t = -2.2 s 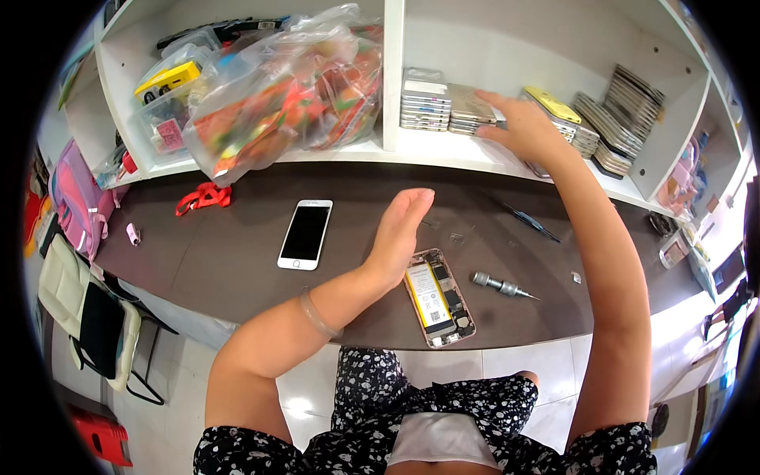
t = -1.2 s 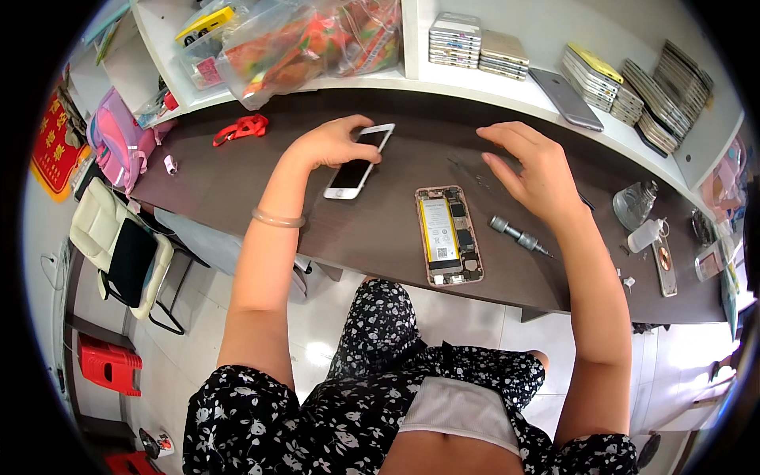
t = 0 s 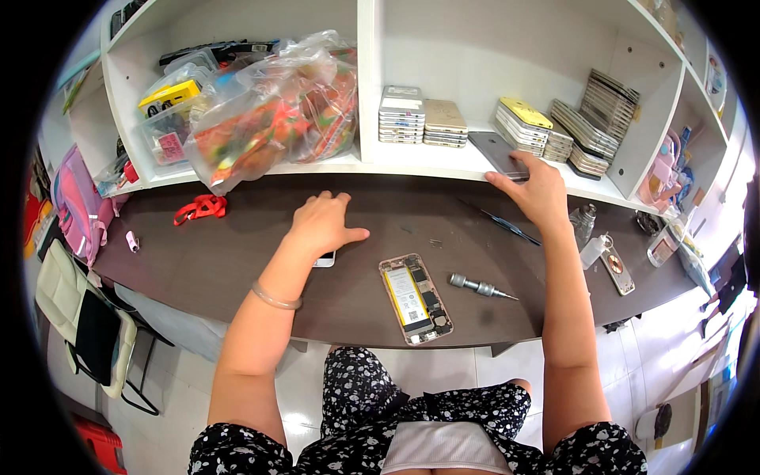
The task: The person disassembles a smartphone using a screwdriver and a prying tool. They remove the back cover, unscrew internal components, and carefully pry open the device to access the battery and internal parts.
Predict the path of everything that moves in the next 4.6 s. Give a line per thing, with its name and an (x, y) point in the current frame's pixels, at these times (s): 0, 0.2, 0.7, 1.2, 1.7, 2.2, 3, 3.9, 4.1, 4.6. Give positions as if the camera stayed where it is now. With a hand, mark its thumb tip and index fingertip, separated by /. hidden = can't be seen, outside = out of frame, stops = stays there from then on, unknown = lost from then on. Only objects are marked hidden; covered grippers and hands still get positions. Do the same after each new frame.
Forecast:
gray smartphone with black screen: (499, 156) (499, 154) (528, 174) (384, 336) (358, 329) (357, 286) (371, 291) (347, 283) (349, 282) (343, 280)
small white paper scrap: (584, 297) (584, 297) (584, 297) (584, 297) (584, 297) (584, 297) (584, 297) (584, 297) (571, 289) (578, 289)
left hand: (363, 236)/(344, 199) (368, 241)/(351, 200) (382, 229)/(373, 192) (331, 310)/(410, 290) (310, 287)/(381, 283) (323, 245)/(382, 251) (334, 250)/(395, 261) (317, 250)/(370, 251) (318, 250)/(372, 250) (314, 251)/(362, 248)
right hand: (493, 174)/(518, 156) (503, 170)/(513, 155) (569, 195)/(553, 187) (443, 340)/(449, 330) (598, 285)/(599, 281) (500, 293)/(504, 281) (553, 279)/(557, 268) (586, 285)/(589, 277) (577, 291)/(584, 285) (579, 293)/(581, 293)

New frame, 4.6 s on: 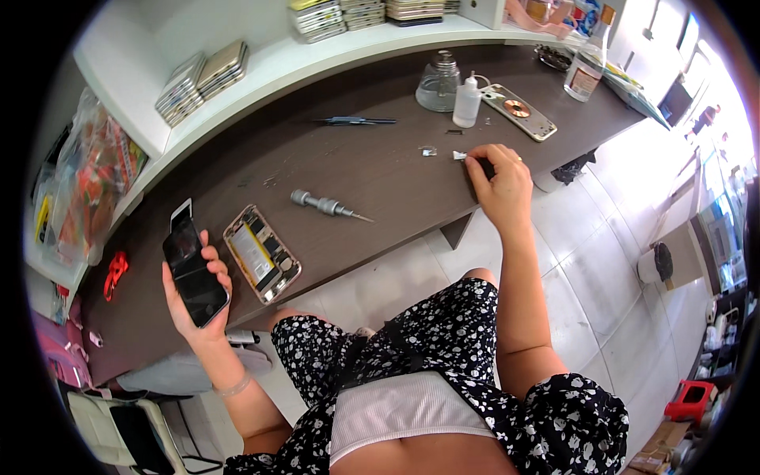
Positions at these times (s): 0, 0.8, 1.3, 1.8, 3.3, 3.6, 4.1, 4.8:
gray smartphone with black screen: (195, 273) (197, 270) (195, 273) (201, 266) (208, 266) (210, 266) stops
phone back cover with copper coil: (518, 110) (515, 109) (497, 107) (501, 108) (528, 103) stops
left hand: (166, 262)/(204, 232) (168, 257)/(207, 230) (163, 259)/(205, 230) (164, 257)/(208, 229) (169, 256)/(214, 230) (174, 255)/(213, 232) (178, 253)/(219, 231) (178, 251)/(220, 227)
right hand: (472, 159)/(476, 159) (519, 120)/(529, 107) (532, 104)/(530, 97) (499, 133)/(498, 115) (447, 103)/(435, 86) (284, 162)/(265, 164) (280, 170)/(254, 170) (266, 171)/(258, 160)

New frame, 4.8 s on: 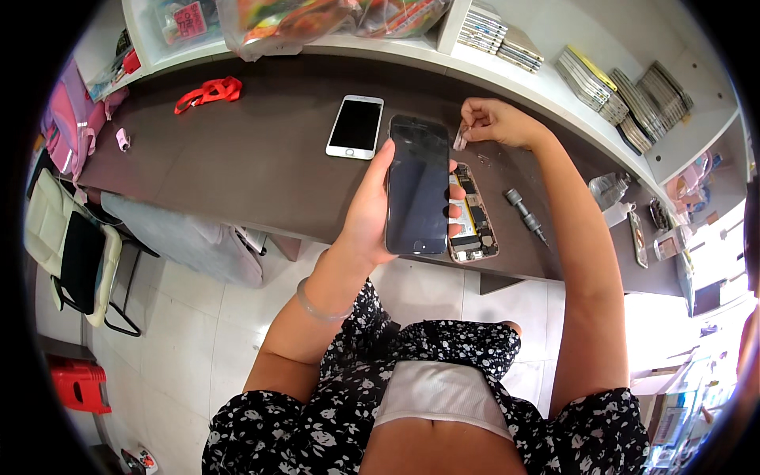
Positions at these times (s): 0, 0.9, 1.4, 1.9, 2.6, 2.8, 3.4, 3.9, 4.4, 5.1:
gray smartphone with black screen: (418, 185) (426, 225) (457, 239) (401, 192) (447, 178) (449, 164) (479, 127) (473, 142) (483, 146) (472, 153)
silver precision screwdriver: (527, 216) (527, 216) (527, 216) (527, 216) (532, 201) (568, 188) (578, 168) (545, 198) (539, 202) (537, 202)
thin metal razor blade: (461, 138) (509, 280) (518, 292) (546, 224) (512, 217) stops
left hand: (383, 141)/(453, 163) (367, 189)/(458, 169) (408, 211)/(480, 203) (343, 162)/(410, 142) (388, 144)/(455, 153) (400, 151)/(451, 130) (484, 154)/(463, 81) (482, 162)/(460, 98) (499, 180)/(467, 99) (498, 194)/(476, 97)
right hand: (469, 142)/(469, 128) (505, 280)/(515, 243) (513, 288)/(527, 256) (548, 222)/(553, 209) (539, 217)/(542, 197) (561, 200)/(566, 175) (552, 168)/(559, 168) (529, 200)/(522, 199) (524, 204)/(517, 206) (529, 195)/(522, 208)

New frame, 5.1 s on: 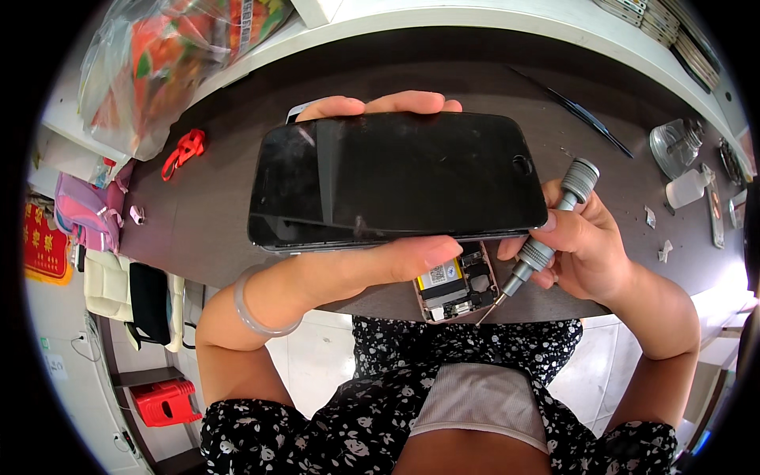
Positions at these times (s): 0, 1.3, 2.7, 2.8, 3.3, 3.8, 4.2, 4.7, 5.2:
gray smartphone with black screen: (398, 179) (399, 192) (371, 132) (371, 134) (391, 158) (427, 188) (434, 192) (441, 197) (447, 191)
silver precision screwdriver: (547, 234) (567, 236) (575, 149) (573, 155) (574, 156) (527, 180) (513, 197) (521, 195) (516, 188)
left hand: (452, 250)/(368, 77) (424, 301)/(387, 63) (334, 120)/(401, 97) (341, 124)/(402, 95) (440, 206)/(447, 125) (468, 252)/(467, 135) (474, 262)/(447, 120) (477, 255)/(444, 128) (478, 247)/(449, 139)
right hand: (535, 216)/(526, 239) (525, 266)/(513, 256) (594, 140)/(545, 119) (589, 151)/(540, 123) (562, 171)/(529, 136) (501, 257)/(493, 188) (480, 279)/(480, 199) (499, 269)/(492, 194) (506, 267)/(496, 176)

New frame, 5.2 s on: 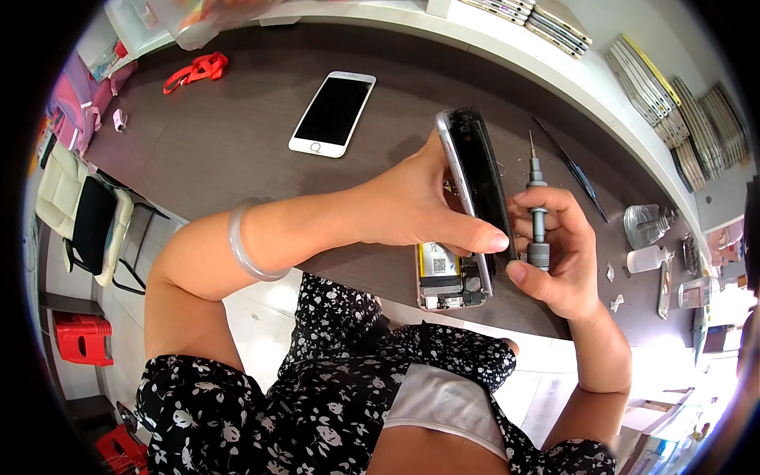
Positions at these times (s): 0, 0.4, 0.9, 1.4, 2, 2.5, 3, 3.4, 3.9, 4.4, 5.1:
gray smartphone with black screen: (476, 196) (475, 194) (478, 194) (475, 192) (467, 194) (469, 196) (472, 199) (472, 198) (467, 198) (470, 200) (458, 197)
silver precision screwdriver: (538, 210) (536, 207) (536, 201) (536, 203) (536, 204) (535, 207) (537, 207) (537, 207) (537, 208) (536, 209) (521, 206)
left hand: (497, 247)/(481, 156) (502, 242)/(475, 152) (504, 233)/(471, 153) (495, 216)/(482, 158) (484, 213)/(492, 160) (488, 208)/(489, 164) (491, 205)/(489, 169) (488, 208)/(489, 168) (482, 202)/(480, 168) (490, 194)/(482, 165) (479, 193)/(472, 150)
right hand: (509, 272)/(521, 198) (512, 271)/(523, 191) (519, 263)/(523, 181) (515, 250)/(519, 175) (512, 254)/(510, 179) (512, 252)/(507, 179) (515, 247)/(508, 175) (518, 251)/(510, 175) (513, 253)/(508, 180) (510, 257)/(508, 178) (491, 266)/(502, 177)

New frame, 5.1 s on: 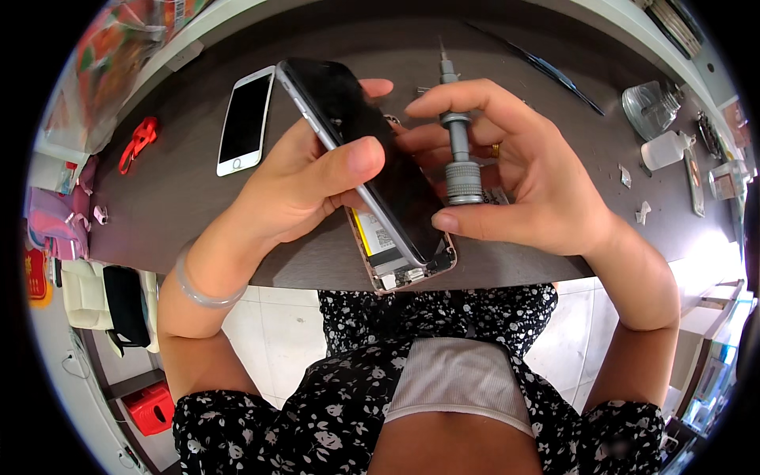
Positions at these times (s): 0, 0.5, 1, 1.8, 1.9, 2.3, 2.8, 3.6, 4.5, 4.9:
white phone screen assembly: (245, 121) (245, 121) (245, 121) (245, 121) (245, 121) (245, 121) (245, 121) (243, 119) (302, 106) (342, 172)
gray smartphone with black screen: (362, 158) (384, 129) (394, 126) (456, 59) (451, 46) outside hidden outside stops
silver precision screwdriver: (456, 134) (489, 95) (495, 95) (604, 36) (613, 22) (685, 57) hidden hidden (563, 172) (553, 159)
left hand: (373, 145)/(385, 90) (392, 149)/(413, 96) (384, 146)/(415, 100) (355, 71)/(377, 83) (338, 60)/(365, 70) (330, 28)/(374, 40) (354, 39)/(378, 41) (352, 86)/(334, 55) (322, 91)/(328, 52) (329, 104)/(403, 72)
right hand: (443, 222)/(418, 108) (454, 179)/(452, 83) (486, 169)/(476, 79) (547, 96)/(590, 34) (546, 111)/(601, 30) outside unknown

